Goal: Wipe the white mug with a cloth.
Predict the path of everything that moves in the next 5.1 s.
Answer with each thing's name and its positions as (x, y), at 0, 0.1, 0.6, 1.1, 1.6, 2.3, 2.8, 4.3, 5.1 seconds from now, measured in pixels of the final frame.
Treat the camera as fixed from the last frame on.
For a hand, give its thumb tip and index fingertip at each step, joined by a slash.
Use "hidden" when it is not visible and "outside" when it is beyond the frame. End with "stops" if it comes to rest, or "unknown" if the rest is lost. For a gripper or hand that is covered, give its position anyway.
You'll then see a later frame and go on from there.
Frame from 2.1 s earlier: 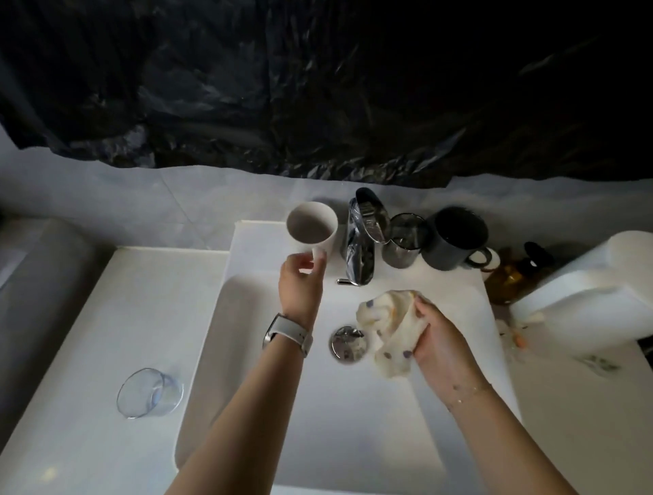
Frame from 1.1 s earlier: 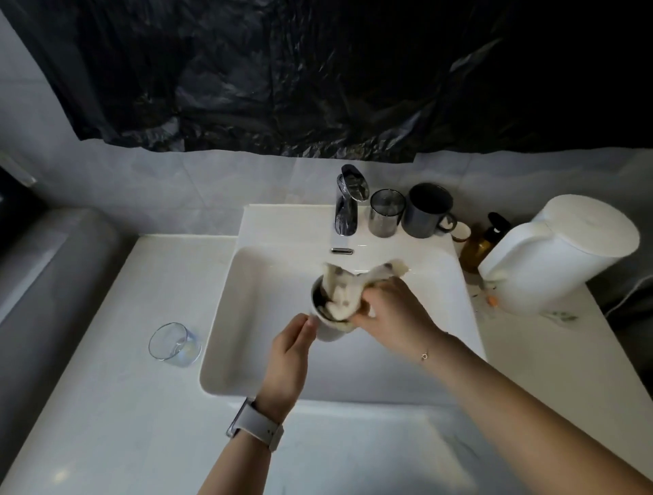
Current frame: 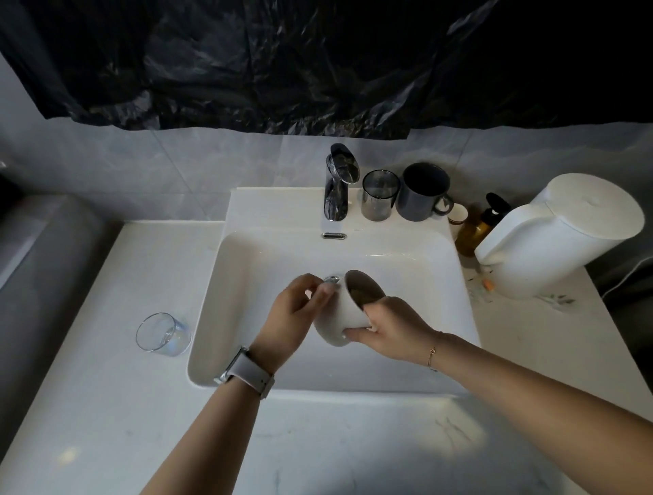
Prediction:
white mug: (343, 308) (346, 300) (338, 314) (343, 310) (346, 313) (345, 311) (351, 317) (359, 314) (341, 298)
cream dotted cloth: (361, 297) (361, 299) (362, 309) (362, 356) (384, 309) (373, 278) (390, 309) (375, 258) (347, 297)
left hand: (335, 282)/(327, 298) (331, 283)/(318, 275) (336, 289)/(347, 294) (338, 278)/(342, 289) (344, 283)/(349, 290) (334, 281)/(352, 290) (346, 287)/(347, 289) (323, 294)/(333, 311) (323, 305)/(323, 310)
right hand: (342, 332)/(375, 332) (337, 317)/(369, 324) (346, 364)/(374, 341) (328, 350)/(324, 336) (361, 288)/(346, 290) (366, 292)/(358, 267) (378, 325)/(380, 324) (364, 252)/(363, 262) (359, 313)/(333, 286)

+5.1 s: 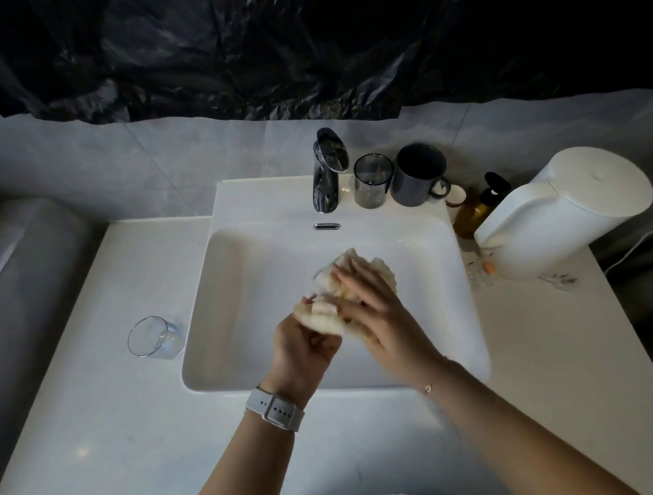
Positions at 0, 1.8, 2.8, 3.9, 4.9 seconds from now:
white mug: (337, 294) (330, 316) (347, 282) (306, 310) (333, 300)
cream dotted cloth: (342, 294) (324, 297) (391, 283) (303, 289) (374, 257)
left hand: (317, 302)/(318, 308) (297, 299)/(311, 292) (297, 247)/(305, 265) (278, 279)/(314, 269) (281, 270)/(317, 270)
right hand: (355, 310)/(327, 284) (337, 292)/(322, 270) (360, 277)/(356, 263) (314, 288)/(303, 259) (364, 261)/(350, 277)

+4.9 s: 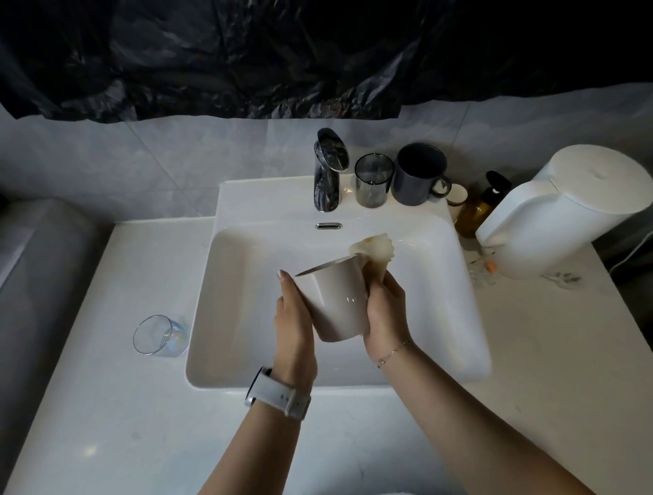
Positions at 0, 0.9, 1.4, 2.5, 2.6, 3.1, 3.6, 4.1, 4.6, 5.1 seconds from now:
white mug: (334, 298) (320, 301) (315, 306) (307, 303) (312, 306) (319, 300) (333, 310) (338, 295) (318, 300) (321, 303)
cream dotted cloth: (373, 255) (356, 291) (347, 278) (341, 297) (340, 295) (390, 263) (365, 257) (349, 276) (347, 291) (338, 276)
left hand: (281, 268)/(318, 268) (302, 280)/(328, 274) (310, 287)/(312, 281) (287, 274)/(329, 275) (295, 275)/(337, 281) (333, 298)/(308, 270) (359, 327)/(322, 271) (360, 333)/(338, 253) (283, 283)/(322, 280) (292, 276)/(323, 279)
right hand: (364, 259)/(350, 274) (359, 269)/(336, 258) (350, 281)/(347, 277) (345, 297)/(333, 267) (341, 292)/(328, 263) (375, 244)/(385, 236) (349, 246)/(355, 237) (366, 281)/(372, 289) (360, 306)/(357, 316) (354, 278)/(345, 280)

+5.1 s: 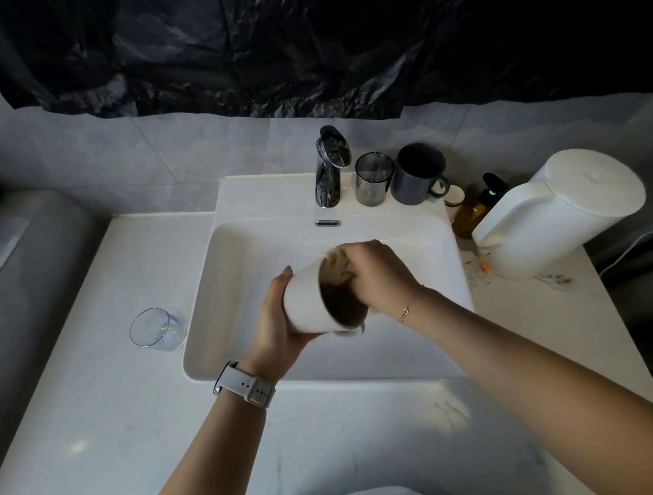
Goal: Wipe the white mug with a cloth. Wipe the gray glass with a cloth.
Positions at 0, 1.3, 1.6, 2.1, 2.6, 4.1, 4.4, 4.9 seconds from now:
white mug: (320, 297) (301, 277) (293, 282) (262, 284) (136, 293) (105, 340) stops
cream dotted cloth: (338, 270) (363, 260) (342, 306) (317, 267) (210, 258) (298, 301) (372, 284) (363, 282)
left hand: (292, 270)/(323, 273) (267, 266)/(298, 273) (275, 280)/(310, 273) (223, 283)/(248, 269) (165, 310)/(120, 261) (184, 317)/(166, 288) (315, 295)/(320, 279) (330, 265)/(340, 264)
right hand: (354, 273)/(345, 275) (360, 269)/(357, 263) (340, 318)/(334, 290) (297, 278)/(303, 291) (198, 273)/(196, 275) (279, 269)/(293, 278) (375, 238)/(353, 272) (382, 291)/(376, 290)

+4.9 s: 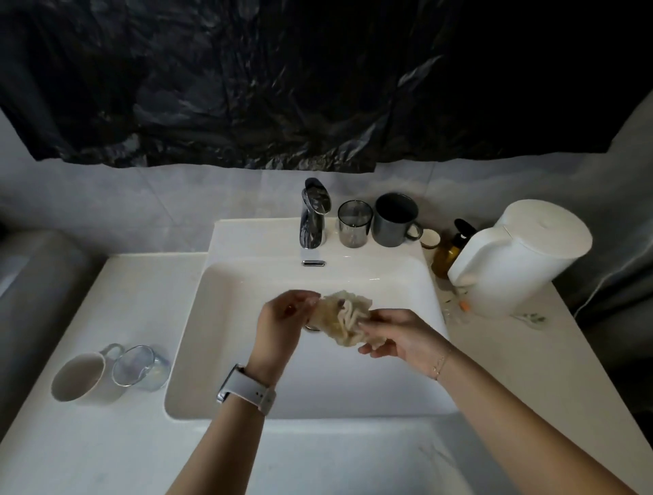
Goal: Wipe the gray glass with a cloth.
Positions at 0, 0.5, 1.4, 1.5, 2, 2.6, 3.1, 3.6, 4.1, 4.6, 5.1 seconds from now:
cream dotted cloth: (342, 317) (345, 291) (352, 283) (346, 291) (339, 300) (331, 331) (325, 328) (321, 312) (313, 312) (313, 315) (354, 308)
left hand: (311, 302)/(320, 300) (297, 329)/(308, 333) (330, 298)/(321, 292) (329, 289)/(323, 279) (315, 316)/(315, 307) (290, 311)/(288, 334) (314, 294)/(296, 317) (325, 310)/(349, 313) (307, 306)/(300, 314) (301, 304)/(301, 306) (333, 320)/(333, 315)
right hand: (359, 326)/(354, 325) (356, 239)/(361, 249) (411, 220)/(402, 236) (397, 266)/(389, 281) (352, 268)/(349, 267) (357, 302)/(359, 318) (334, 334)/(343, 328) (309, 253)/(334, 271) (330, 299)/(335, 294) (326, 315)/(332, 315) (365, 280)/(364, 290)

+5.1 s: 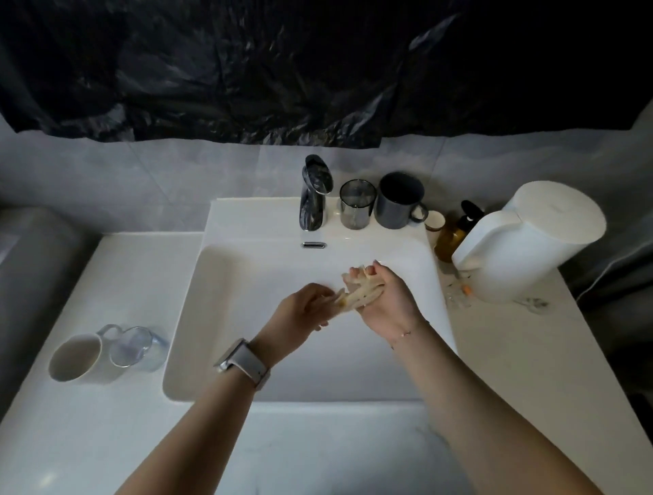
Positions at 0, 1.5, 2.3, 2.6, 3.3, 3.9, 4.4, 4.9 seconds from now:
cream dotted cloth: (356, 293) (391, 295) (422, 264) (424, 269) (369, 363) (371, 360) (370, 362) (380, 333)
gray glass: (356, 203) (356, 203) (355, 223) (354, 301) (340, 348) (342, 334) (341, 339) (338, 338)
left hand: (334, 304)/(334, 299) (365, 246)/(366, 254) (375, 233)/(351, 219) (369, 311)/(355, 295) (321, 315)/(336, 332) (333, 317)/(333, 305) (312, 300)/(332, 315) (309, 303)/(348, 331)
right hand: (368, 263)/(367, 274) (401, 265)/(392, 280) (443, 248)/(425, 239) (436, 256)/(416, 244) (347, 318)/(339, 358) (363, 297)/(330, 312) (366, 310)/(338, 332) (362, 311)/(350, 347)

